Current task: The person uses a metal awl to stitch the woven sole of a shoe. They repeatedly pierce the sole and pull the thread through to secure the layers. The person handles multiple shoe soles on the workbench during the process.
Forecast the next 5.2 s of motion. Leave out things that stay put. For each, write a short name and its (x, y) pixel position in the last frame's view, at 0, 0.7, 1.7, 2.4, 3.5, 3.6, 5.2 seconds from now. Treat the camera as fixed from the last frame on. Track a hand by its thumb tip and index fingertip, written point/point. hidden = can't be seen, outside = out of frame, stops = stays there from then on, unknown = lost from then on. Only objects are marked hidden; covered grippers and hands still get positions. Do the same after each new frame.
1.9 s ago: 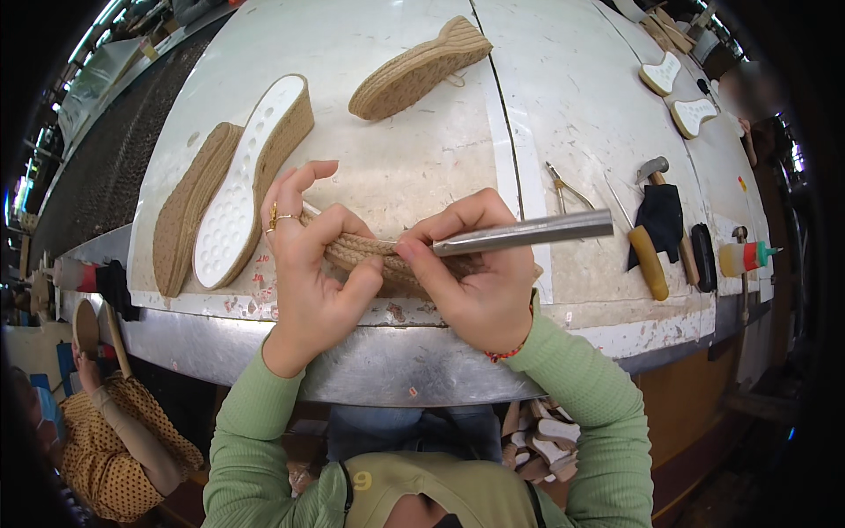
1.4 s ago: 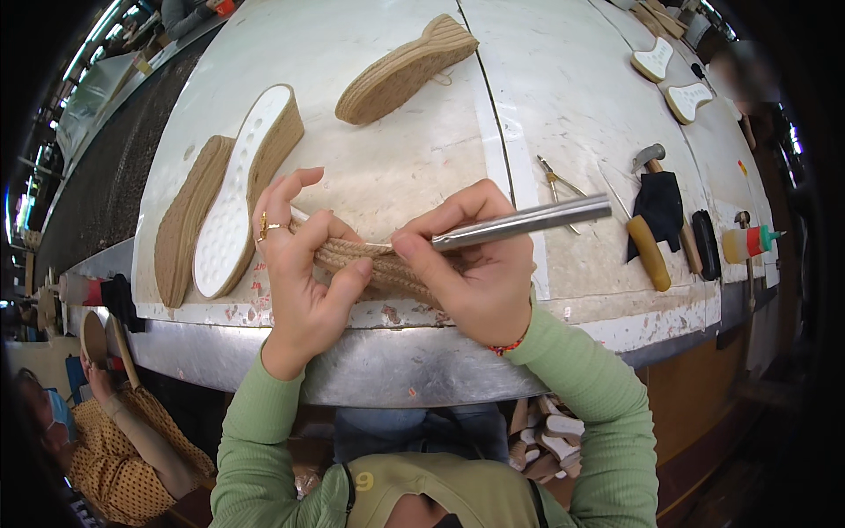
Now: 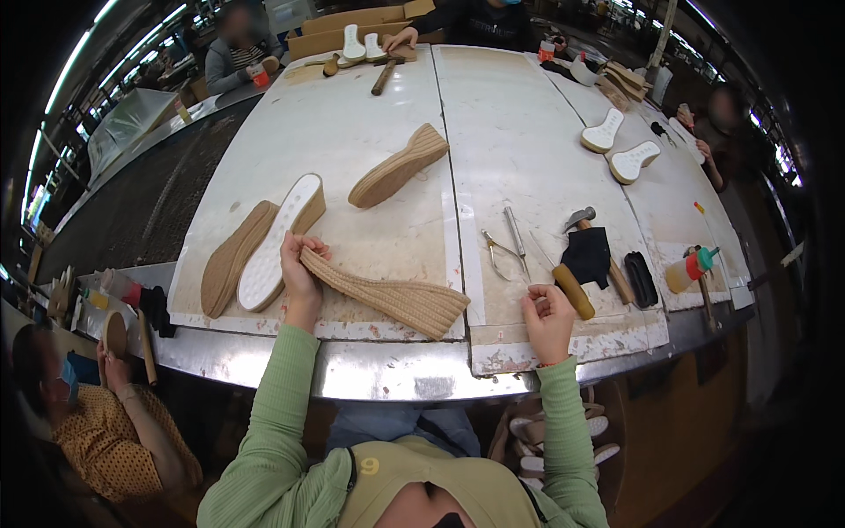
woven jute wedge sole: (389, 297) (408, 316) hidden hidden hidden hidden hidden
left hand: (282, 233)/(309, 245) (295, 236)/(313, 258) (281, 268)/(283, 264) (243, 379)/(224, 365) (298, 398)/(267, 384) (318, 410)/(285, 393) (245, 377)/(248, 391)
right hand: (527, 300)/(532, 293) (452, 347)/(487, 307) (681, 508)/(701, 505) (519, 347)/(527, 343) (511, 309)/(521, 299) (490, 307)/(497, 297) (311, 398)/(298, 363)

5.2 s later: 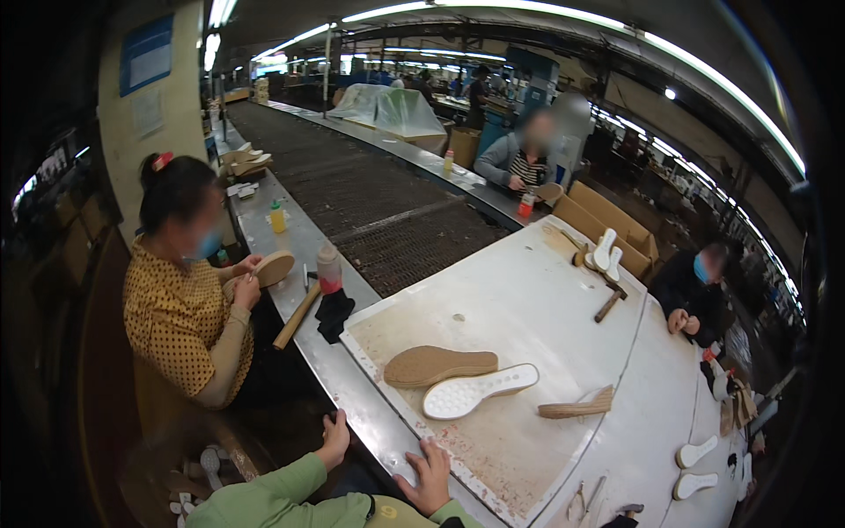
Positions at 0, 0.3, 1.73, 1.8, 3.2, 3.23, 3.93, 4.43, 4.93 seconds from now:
black pouch with strap: hidden hidden hidden hidden hidden hidden hidden (553, 476) (584, 459)
left hand: (352, 412)/(336, 415) (410, 458)/(407, 423) (492, 516)/(486, 522) (496, 513)/(490, 520) (455, 401)/(452, 431) (453, 394)/(449, 425) (480, 283)/(483, 355) (672, 218)/(704, 328) unknown
right hand: (401, 481)/(417, 457) (423, 524)/(423, 513) outside outside outside outside outside outside (510, 475)/(545, 432)

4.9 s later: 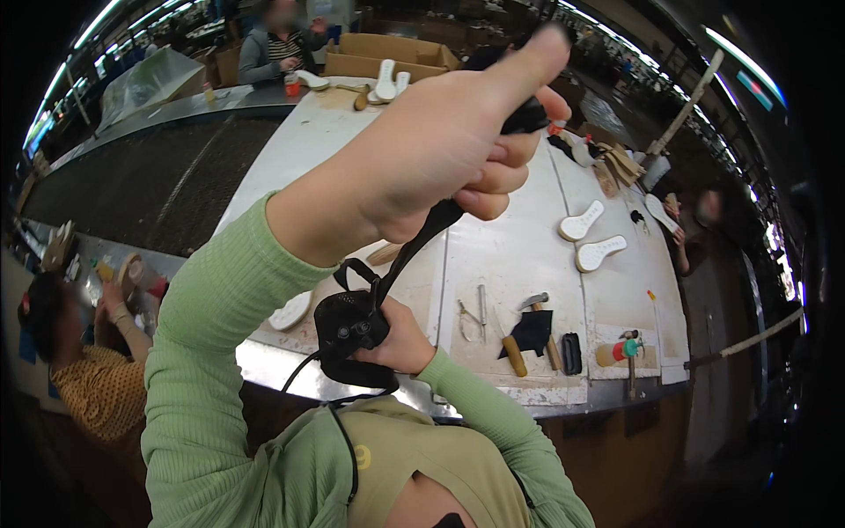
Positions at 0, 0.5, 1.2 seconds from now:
black pouch with strap: (351, 330) (394, 342) (403, 322)
left hand: (574, 16)/(564, 125) (617, 319)/(578, 321) (320, 386)/(328, 386)
right hand: (348, 354)/(353, 300) (384, 301)/(395, 288) (477, 372)/(470, 371)

